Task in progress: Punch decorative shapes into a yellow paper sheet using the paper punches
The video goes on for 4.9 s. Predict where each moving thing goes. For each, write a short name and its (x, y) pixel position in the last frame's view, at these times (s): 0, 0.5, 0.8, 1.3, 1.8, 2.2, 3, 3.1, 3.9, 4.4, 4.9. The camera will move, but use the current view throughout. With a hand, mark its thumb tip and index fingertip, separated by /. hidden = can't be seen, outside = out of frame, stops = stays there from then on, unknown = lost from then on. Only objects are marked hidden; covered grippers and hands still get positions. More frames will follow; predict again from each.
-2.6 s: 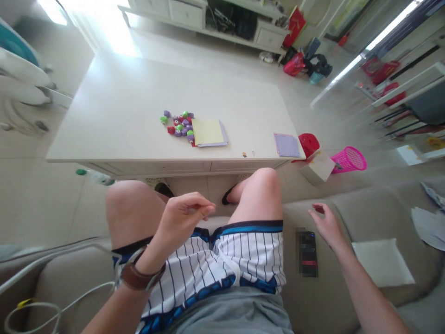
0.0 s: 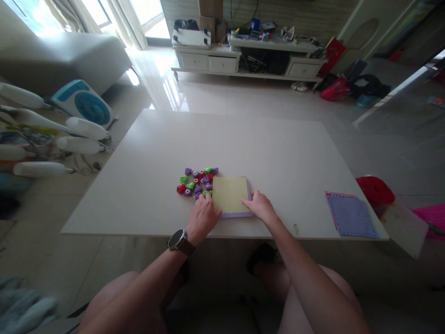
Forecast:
stack of colored paper: (232, 197) (231, 196) (233, 194) (238, 191) (237, 181) (241, 195) (241, 190) (241, 190) (245, 191) (242, 182) (241, 185)
yellow paper sheet: (230, 195) (230, 194) (233, 192) (238, 189) (238, 181) (242, 202) (241, 194) (241, 193) (246, 189) (244, 183) (243, 185)
left hand: (217, 208)/(213, 202) (221, 207)/(215, 200) (225, 206)/(220, 199) (225, 205)/(222, 199) (228, 191)/(225, 180) (222, 198)/(231, 192) (229, 196)/(231, 192) (228, 196)/(231, 191) (233, 198)/(234, 185) (232, 189)/(227, 173) (236, 193)/(229, 176)
right hand: (242, 199)/(251, 196) (241, 200)/(246, 203) (242, 196)/(247, 194) (252, 191)/(254, 187) (250, 187)/(260, 178) (249, 192)/(248, 190) (246, 191)/(256, 185) (246, 190)/(255, 185) (254, 180)/(256, 179) (249, 185)/(250, 181) (248, 183)/(249, 183)

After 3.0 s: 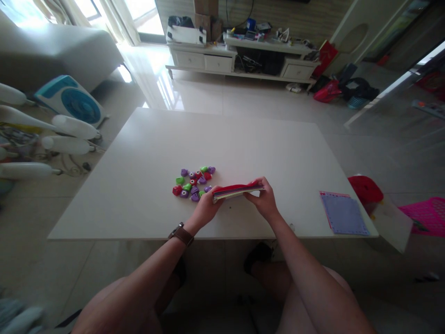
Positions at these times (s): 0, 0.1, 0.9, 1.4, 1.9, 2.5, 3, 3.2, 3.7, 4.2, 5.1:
stack of colored paper: (238, 191) (238, 191) (242, 192) (239, 183) (244, 186) (246, 188) (239, 190) (240, 193) (242, 190) (242, 191) (266, 185)
yellow paper sheet: (238, 195) (238, 195) (243, 190) (241, 184) (239, 186) (241, 188) (234, 194) (234, 196) (238, 191) (238, 191) (266, 185)
left hand: (226, 197)/(228, 193) (225, 197)/(228, 193) (230, 200)/(231, 186) (229, 190)/(224, 174) (233, 194)/(226, 178) (235, 198)/(229, 180) (228, 197)/(227, 192) (227, 199)/(227, 198) (232, 198)/(229, 186) (235, 198)/(227, 184) (231, 200)/(231, 195)
right hand: (243, 192)/(252, 186) (243, 191)/(252, 186) (251, 181)/(252, 180) (245, 187)/(246, 182) (245, 184)/(246, 183) (246, 184)/(247, 183) (245, 194)/(244, 190) (244, 199)/(244, 195) (244, 190)/(248, 182) (247, 186)/(249, 183) (271, 189)/(278, 181)

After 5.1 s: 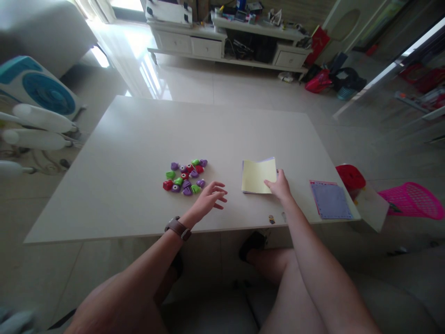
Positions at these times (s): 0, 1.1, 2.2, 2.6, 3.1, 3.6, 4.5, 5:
stack of colored paper: (259, 176) (272, 179) stops
yellow paper sheet: (259, 176) (272, 179) (275, 168) (241, 180) (234, 199) (225, 208) stops
purple paper punch: (202, 184) (202, 184) (202, 184) (202, 184) (202, 184) (202, 182) (219, 183) (230, 183)
left hand: (225, 193)/(225, 188) (222, 193)/(223, 189) (215, 195)/(219, 191) (202, 195)/(209, 184) (197, 198)/(203, 188) (199, 190)/(206, 181) (222, 185)/(215, 177) (224, 197)/(225, 183)
right hand: (264, 181)/(271, 172) (285, 181)/(289, 181) (293, 167)/(294, 167) (253, 179)/(258, 175) (247, 196)/(247, 186) (227, 206)/(221, 192) (225, 186)/(222, 184) (230, 177)/(233, 179)

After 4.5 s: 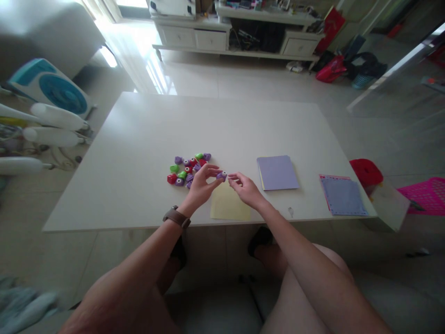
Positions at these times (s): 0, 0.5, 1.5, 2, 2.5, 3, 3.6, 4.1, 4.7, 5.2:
purple paper punch: (222, 176) (233, 176) (243, 171) (248, 171) (257, 174) (260, 183) (267, 185) (253, 179) (252, 183) (251, 184)
left hand: (225, 178)/(218, 170) (228, 192)/(228, 178) (222, 201)/(226, 190) (222, 201)/(227, 190) (222, 200)/(227, 190) (222, 200)/(227, 190) (222, 200)/(227, 189) (222, 200)/(227, 189) (228, 211)/(237, 193) (226, 211)/(235, 194)
right hand: (228, 180)/(226, 178) (233, 170)/(237, 173) (246, 163)/(240, 168) (255, 159)/(238, 167) (270, 162)/(238, 167) (277, 180)/(258, 178) (286, 178)/(262, 181) (263, 169)/(248, 174) (246, 183)/(251, 186) (251, 187)/(249, 185)

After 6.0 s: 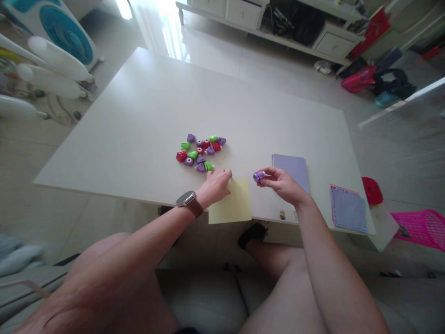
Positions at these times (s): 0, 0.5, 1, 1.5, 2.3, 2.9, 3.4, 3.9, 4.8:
yellow paper sheet: (229, 200) (228, 202) (228, 202) (229, 201) (230, 201) (231, 200) (232, 198) (233, 191) (232, 187)
left hand: (227, 191)/(230, 180) (225, 191)/(232, 182) (227, 191)/(236, 185) (228, 191)/(236, 183) (229, 191)/(237, 184) (230, 191)/(237, 182) (230, 187)/(239, 182) (231, 181)/(239, 174) (232, 174)/(241, 174)
right hand: (258, 182)/(256, 175) (254, 186)/(258, 181) (255, 186)/(254, 185) (255, 186)/(254, 185) (254, 186)/(253, 184) (255, 185)/(253, 184) (257, 182)/(255, 180) (250, 181)/(258, 173) (251, 180)/(256, 167)

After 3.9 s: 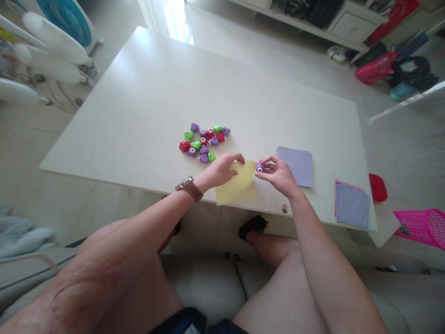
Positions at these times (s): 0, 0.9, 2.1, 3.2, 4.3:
yellow paper sheet: (236, 183) (235, 178) (229, 191) stops
purple paper punch: (260, 168) (261, 165) (249, 174) stops
left hand: (235, 173)/(243, 166) (235, 166)/(245, 166) (245, 196)/(240, 186) (241, 204)/(248, 186) (241, 205)/(248, 189)
right hand: (254, 174)/(262, 166) (255, 172)/(261, 160) (247, 177)/(247, 172) (246, 172)/(249, 171) (247, 171)/(253, 166)

